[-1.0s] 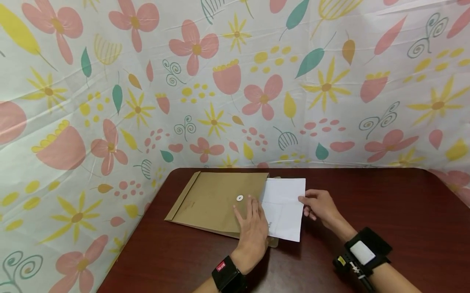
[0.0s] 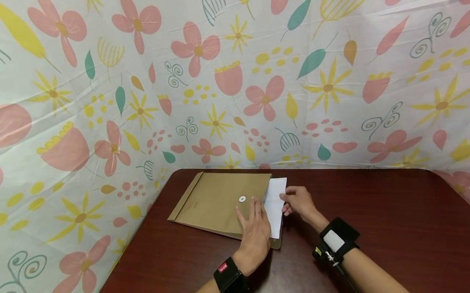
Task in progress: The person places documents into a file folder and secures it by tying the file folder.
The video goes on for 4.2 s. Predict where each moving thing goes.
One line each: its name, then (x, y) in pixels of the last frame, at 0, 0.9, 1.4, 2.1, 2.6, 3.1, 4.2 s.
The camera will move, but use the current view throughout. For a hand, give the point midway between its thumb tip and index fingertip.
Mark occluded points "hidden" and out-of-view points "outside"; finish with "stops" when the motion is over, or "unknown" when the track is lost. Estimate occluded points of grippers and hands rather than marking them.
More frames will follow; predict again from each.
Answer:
left hand: (270, 216) (279, 223) (280, 223) (271, 188) (253, 168) (244, 176) (245, 181)
right hand: (288, 195) (276, 196) (272, 194) (299, 190) (309, 224) (298, 251) (279, 240)

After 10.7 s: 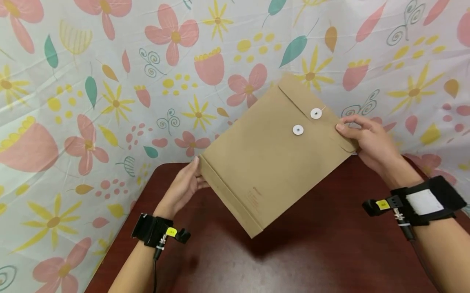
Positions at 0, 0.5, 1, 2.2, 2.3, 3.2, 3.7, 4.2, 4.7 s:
brown string-tie file envelope: (277, 155) (271, 158) (261, 174) (255, 203) (254, 204) stops
left hand: (213, 163) (225, 184) (213, 180) (252, 208) (273, 219) (275, 228) (275, 229) (273, 230) (271, 232)
right hand: (343, 125) (342, 147) (324, 181) (313, 218) (312, 219) (298, 200) (298, 201) (286, 215) (275, 197)

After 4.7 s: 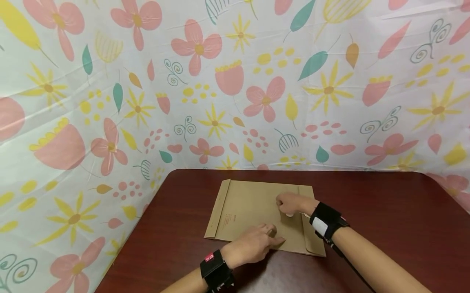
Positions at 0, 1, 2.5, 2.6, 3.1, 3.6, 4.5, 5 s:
right hand: (289, 208) (292, 222) (289, 230) (287, 224) (294, 198) (293, 221) (298, 205) (299, 210)

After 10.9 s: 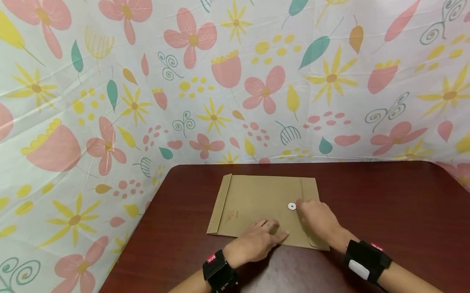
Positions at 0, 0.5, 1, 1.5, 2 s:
right hand: (309, 212) (304, 221) (288, 203) (305, 199) (310, 207)

